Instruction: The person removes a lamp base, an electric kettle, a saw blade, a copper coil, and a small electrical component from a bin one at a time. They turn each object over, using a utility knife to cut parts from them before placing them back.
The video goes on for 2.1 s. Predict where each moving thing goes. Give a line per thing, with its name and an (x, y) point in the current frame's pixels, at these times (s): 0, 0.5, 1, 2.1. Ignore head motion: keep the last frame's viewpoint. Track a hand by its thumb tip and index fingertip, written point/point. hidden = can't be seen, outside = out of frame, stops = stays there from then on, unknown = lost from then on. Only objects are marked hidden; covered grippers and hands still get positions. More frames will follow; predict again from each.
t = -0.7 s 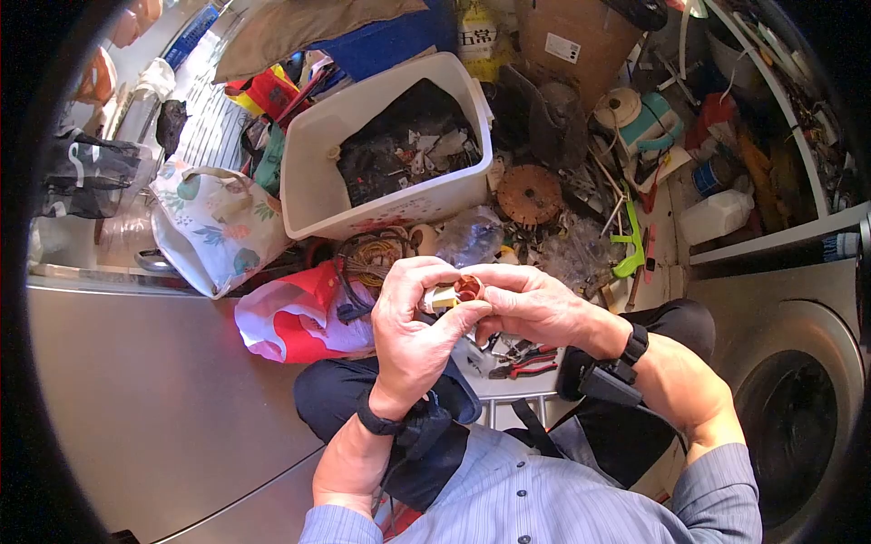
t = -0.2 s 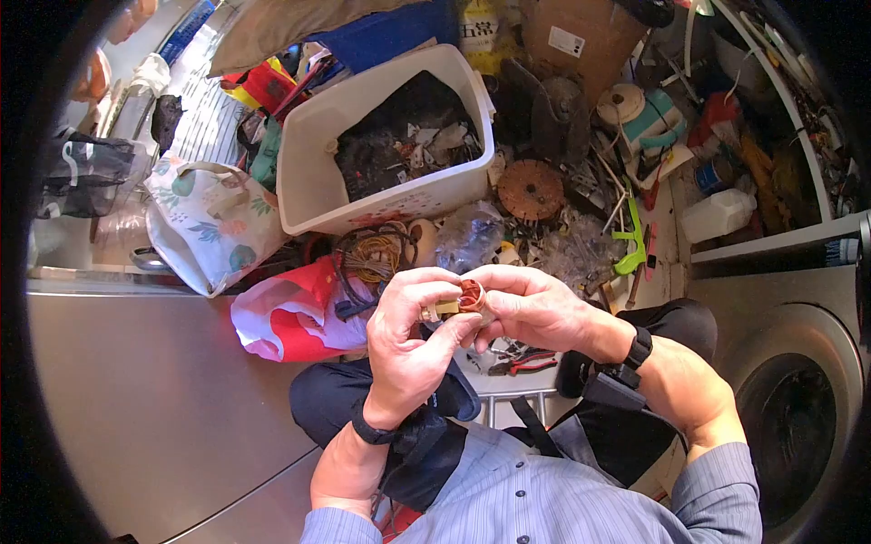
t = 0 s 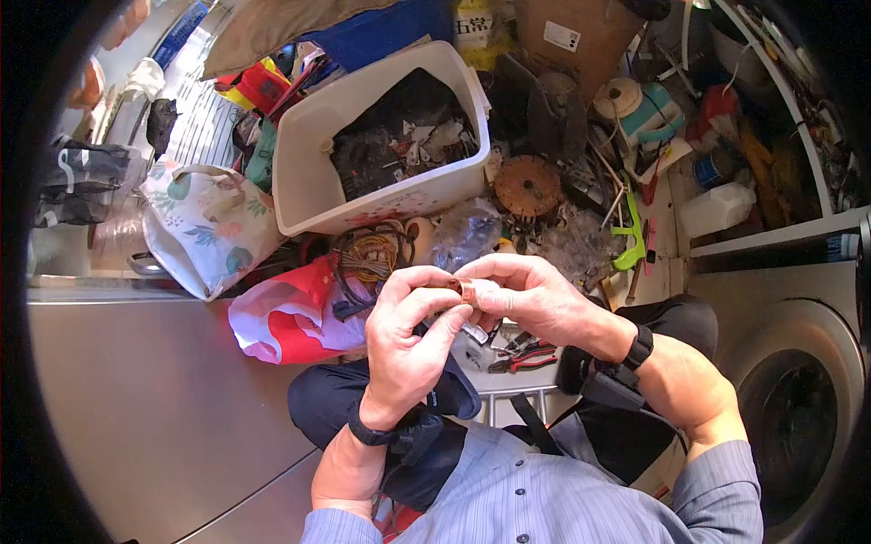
small white cylindrical component with copper coil: (471, 291) (478, 282) (485, 285) (495, 256)
left hand: (465, 312)/(460, 299) (463, 306)/(467, 292) (475, 307)/(487, 285) (461, 289)/(472, 262)
right hand: (479, 294)/(456, 288) (480, 307)/(467, 274) (487, 305)/(473, 277) (512, 253)/(500, 255)

